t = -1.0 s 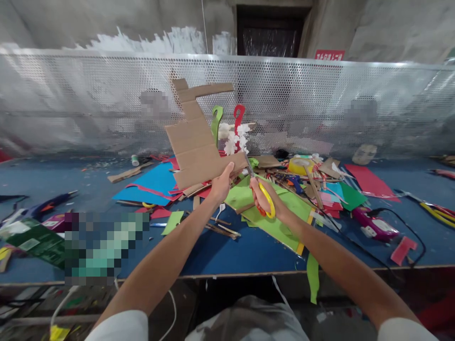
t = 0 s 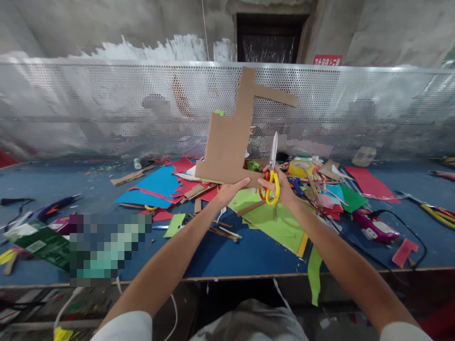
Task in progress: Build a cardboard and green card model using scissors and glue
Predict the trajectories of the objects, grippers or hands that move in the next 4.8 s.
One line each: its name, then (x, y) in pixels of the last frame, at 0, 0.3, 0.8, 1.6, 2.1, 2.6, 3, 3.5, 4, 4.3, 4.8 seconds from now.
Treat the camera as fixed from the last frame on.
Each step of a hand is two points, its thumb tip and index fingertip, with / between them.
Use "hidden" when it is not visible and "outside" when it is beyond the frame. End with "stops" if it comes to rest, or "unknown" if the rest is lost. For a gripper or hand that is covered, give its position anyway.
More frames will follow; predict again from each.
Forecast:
brown cardboard cutout: (229, 142) (236, 142) (255, 145) (249, 132) (238, 164) (213, 159) (215, 160) (206, 153) stops
yellow and red handled scissors: (271, 177) (271, 177) (262, 185) (284, 169) (295, 169) (279, 171) (272, 177) (271, 186) (271, 194) stops
right hand: (259, 180)/(265, 172) (259, 180)/(266, 173) (250, 193)/(256, 183) (271, 171)/(278, 165) (285, 177)/(284, 168) (267, 170)/(272, 165) (258, 178)/(264, 173) unknown

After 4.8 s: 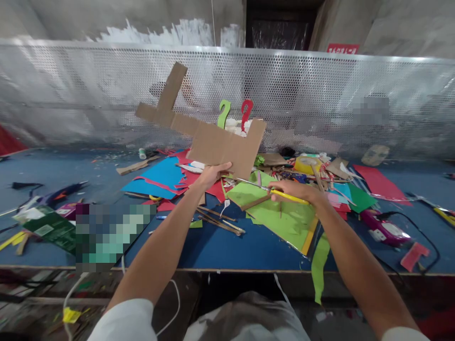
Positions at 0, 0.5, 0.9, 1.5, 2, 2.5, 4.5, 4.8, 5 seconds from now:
brown cardboard cutout: (214, 144) (214, 144) (212, 144) (213, 140) (213, 139) (213, 141) (225, 152) (226, 153) (233, 152)
yellow and red handled scissors: (274, 191) (272, 192) (270, 193) (267, 193) (267, 193) (266, 194) (279, 174) (280, 173) (285, 170)
left hand: (233, 164)/(230, 164) (234, 166)/(230, 164) (231, 165)/(228, 162) (232, 164)/(228, 163) (231, 165)/(228, 164) (233, 165)/(228, 164) (248, 170)/(247, 170) unknown
right hand: (268, 198)/(268, 196) (266, 198)/(268, 197) (262, 198)/(268, 198) (260, 197)/(264, 198) (260, 197)/(266, 199) (260, 199)/(266, 199) (265, 174)/(267, 170) (266, 173)/(272, 174) (270, 170)/(277, 171)

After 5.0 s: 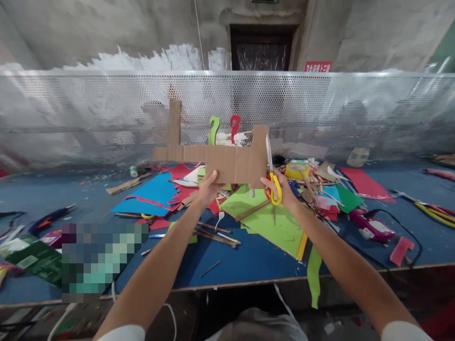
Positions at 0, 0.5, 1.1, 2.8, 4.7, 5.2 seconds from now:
brown cardboard cutout: (224, 164) (217, 173) (206, 165) (261, 196) hidden (286, 206)
yellow and red handled scissors: (272, 178) (270, 178) (270, 185) (271, 209) stops
green card swan model: (213, 135) (213, 135) (213, 135) (212, 169) (226, 179) (230, 179)
left hand: (218, 171)/(219, 170) (219, 172)/(217, 171) (201, 167)/(201, 166) (206, 171)/(200, 171) (220, 182)/(222, 178) (220, 182)/(226, 180)
right hand: (260, 179)/(267, 179) (260, 182)/(265, 179) (263, 185)/(268, 186) (284, 167)/(285, 170) unknown

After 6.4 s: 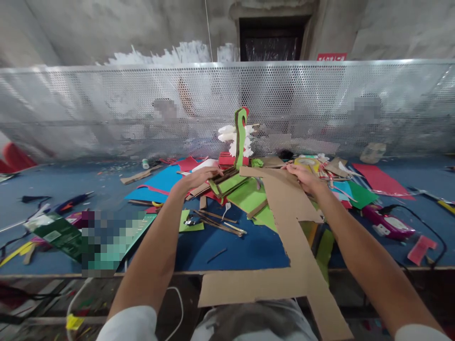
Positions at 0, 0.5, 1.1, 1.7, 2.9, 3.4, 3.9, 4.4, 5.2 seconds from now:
brown cardboard cutout: (288, 208) (283, 208) (259, 214) (257, 217) (249, 220) (247, 216) (252, 217) (252, 214) (245, 212)
green card swan model: (236, 169) (240, 163) (246, 157) (245, 163) (244, 164) (245, 163) (246, 164) (248, 162) (244, 161)
left hand: (215, 176)/(221, 178) (228, 191)/(225, 166) (228, 190)/(236, 167) (214, 188)/(228, 170) (225, 174)/(230, 173) (224, 176)/(234, 170) (218, 194)/(238, 178) (224, 200)/(243, 174) (219, 192)/(243, 173)
right hand: (283, 167)/(283, 169) (278, 168)/(278, 170) (273, 177)/(271, 170) (264, 177)/(264, 171) (253, 180)/(252, 171) (255, 175)/(258, 170) stops

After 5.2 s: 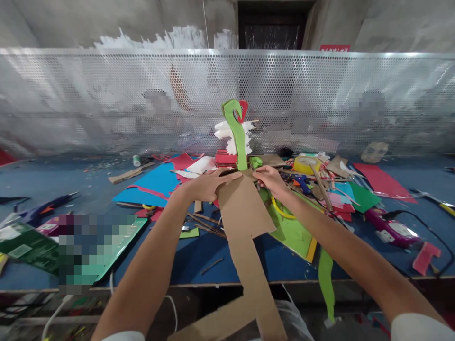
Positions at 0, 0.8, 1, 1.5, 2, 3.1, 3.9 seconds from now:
pink pen: hidden hidden hidden (263, 181) (260, 175) (275, 147) (261, 154)
right hand: (252, 174)/(257, 171) (265, 171)/(268, 170) (275, 176)/(278, 175) (270, 190)/(265, 182) (267, 182)/(262, 184) (269, 145)/(274, 148) (253, 159)/(254, 161)

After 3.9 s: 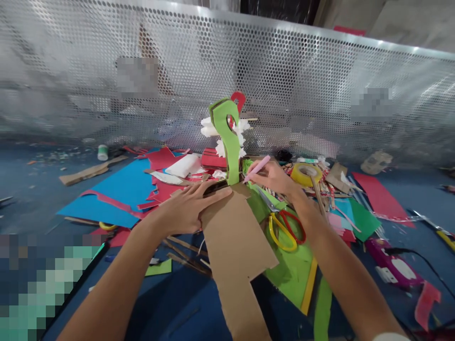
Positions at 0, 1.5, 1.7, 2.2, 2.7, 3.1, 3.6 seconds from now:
pink pen: (257, 169) (256, 169) (257, 167) (256, 169) (254, 170) (259, 167) (255, 190)
right hand: (247, 176)/(249, 176) (246, 176)/(247, 178) (248, 175)/(249, 178) (247, 177)/(248, 178) (247, 177)/(247, 179) (249, 172)/(245, 175) (243, 197)/(249, 190)

